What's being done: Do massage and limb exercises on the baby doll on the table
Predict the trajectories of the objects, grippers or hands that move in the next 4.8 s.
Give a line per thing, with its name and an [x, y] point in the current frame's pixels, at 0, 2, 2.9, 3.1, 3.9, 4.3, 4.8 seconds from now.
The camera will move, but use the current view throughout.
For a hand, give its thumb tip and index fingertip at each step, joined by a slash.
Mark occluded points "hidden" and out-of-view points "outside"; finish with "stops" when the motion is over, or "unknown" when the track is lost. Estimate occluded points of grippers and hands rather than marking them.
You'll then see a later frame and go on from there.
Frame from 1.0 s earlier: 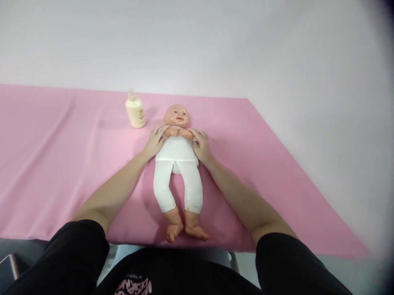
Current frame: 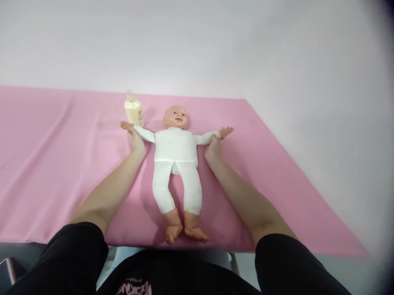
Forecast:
left hand: [131, 128]/[132, 126] [139, 125]/[129, 116] [155, 129]/[155, 126] [155, 130]/[155, 126] [169, 147]/[167, 141] [160, 131]/[152, 120] [159, 132]/[155, 124]
right hand: [214, 134]/[224, 128] [210, 132]/[222, 122] [200, 131]/[199, 127] [198, 132]/[198, 127] [184, 154]/[181, 143] [200, 135]/[203, 125] [195, 134]/[199, 122]

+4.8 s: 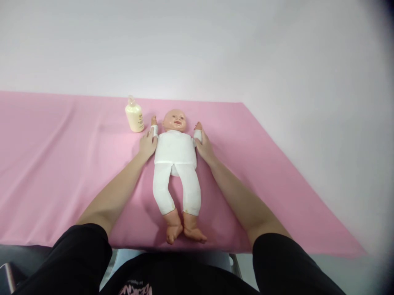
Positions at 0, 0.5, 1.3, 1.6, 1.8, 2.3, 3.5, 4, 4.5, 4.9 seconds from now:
left hand: [159, 135]/[155, 128] [158, 135]/[148, 121] [167, 147]/[167, 141] [158, 134]/[149, 121] [157, 133]/[148, 120] [157, 137]/[156, 129] [162, 138]/[153, 123] [158, 136]/[155, 127] [157, 136]/[156, 129] [160, 137]/[152, 125]

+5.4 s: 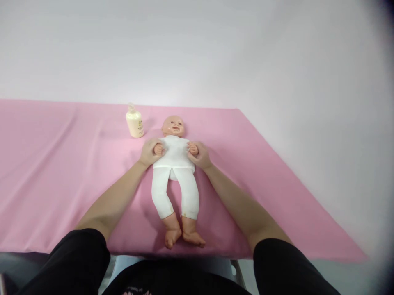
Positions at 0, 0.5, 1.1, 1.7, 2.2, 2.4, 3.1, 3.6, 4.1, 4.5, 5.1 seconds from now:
left hand: [165, 150]/[162, 145] [163, 144]/[158, 132] [156, 141]/[154, 135] [160, 144]/[154, 132] [165, 148]/[163, 138] [160, 141]/[152, 127] [155, 143]/[155, 135] [162, 148]/[158, 137] [164, 146]/[156, 135] [158, 141]/[150, 129] [157, 143]/[155, 135]
right hand: [187, 152]/[188, 145] [189, 149]/[194, 134] [194, 141]/[195, 133] [193, 144]/[201, 131] [185, 153]/[189, 137] [191, 144]/[204, 130] [195, 141]/[192, 143] [192, 147]/[199, 135] [190, 148]/[195, 136] [195, 142]/[202, 127] [196, 139]/[196, 131]

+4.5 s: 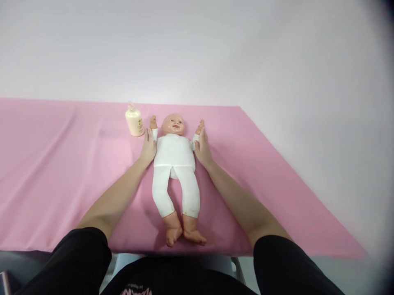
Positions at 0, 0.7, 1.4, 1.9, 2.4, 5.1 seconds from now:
left hand: [158, 139]/[150, 127] [157, 141]/[155, 133] [168, 150]/[164, 138] [158, 139]/[152, 129] [158, 140]/[153, 131] [130, 134]/[125, 141]
right hand: [196, 140]/[203, 125] [196, 137]/[197, 129] [185, 154]/[186, 139] [196, 139]/[197, 130] [194, 140]/[194, 133] unknown

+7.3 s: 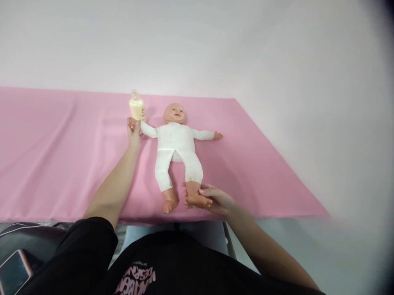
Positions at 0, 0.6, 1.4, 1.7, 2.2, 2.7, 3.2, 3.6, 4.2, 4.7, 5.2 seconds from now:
left hand: [140, 121]/[135, 120] [168, 142]/[173, 136] [134, 122]/[133, 125] unknown
right hand: [199, 191]/[186, 185] [190, 150]/[184, 152] [205, 192]/[185, 183] [213, 176]/[194, 177] [198, 146]/[192, 155] [213, 186]/[195, 186] [216, 196]/[194, 191] [211, 152]/[199, 163] [199, 149]/[192, 160] [217, 197]/[190, 190] [212, 150]/[195, 158]

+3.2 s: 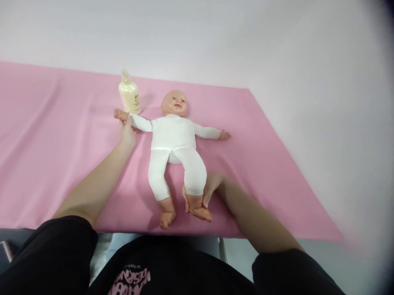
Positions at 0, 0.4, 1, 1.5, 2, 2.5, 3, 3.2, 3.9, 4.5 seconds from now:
left hand: [129, 115]/[127, 114] [160, 134]/[158, 121] [160, 132]/[159, 121] [125, 116]/[125, 113] [150, 123]/[146, 114] [162, 138]/[165, 129] [126, 112]/[128, 111] [123, 113]/[128, 112] [163, 138]/[163, 127] [160, 133]/[158, 123]
right hand: [214, 214]/[188, 203] [213, 158]/[197, 169] [199, 152]/[190, 164] [215, 213]/[183, 201] [214, 155]/[194, 161] [191, 154]/[182, 157] [206, 200]/[188, 200] [197, 208]/[184, 202] [215, 159]/[198, 167] [200, 150]/[189, 160]

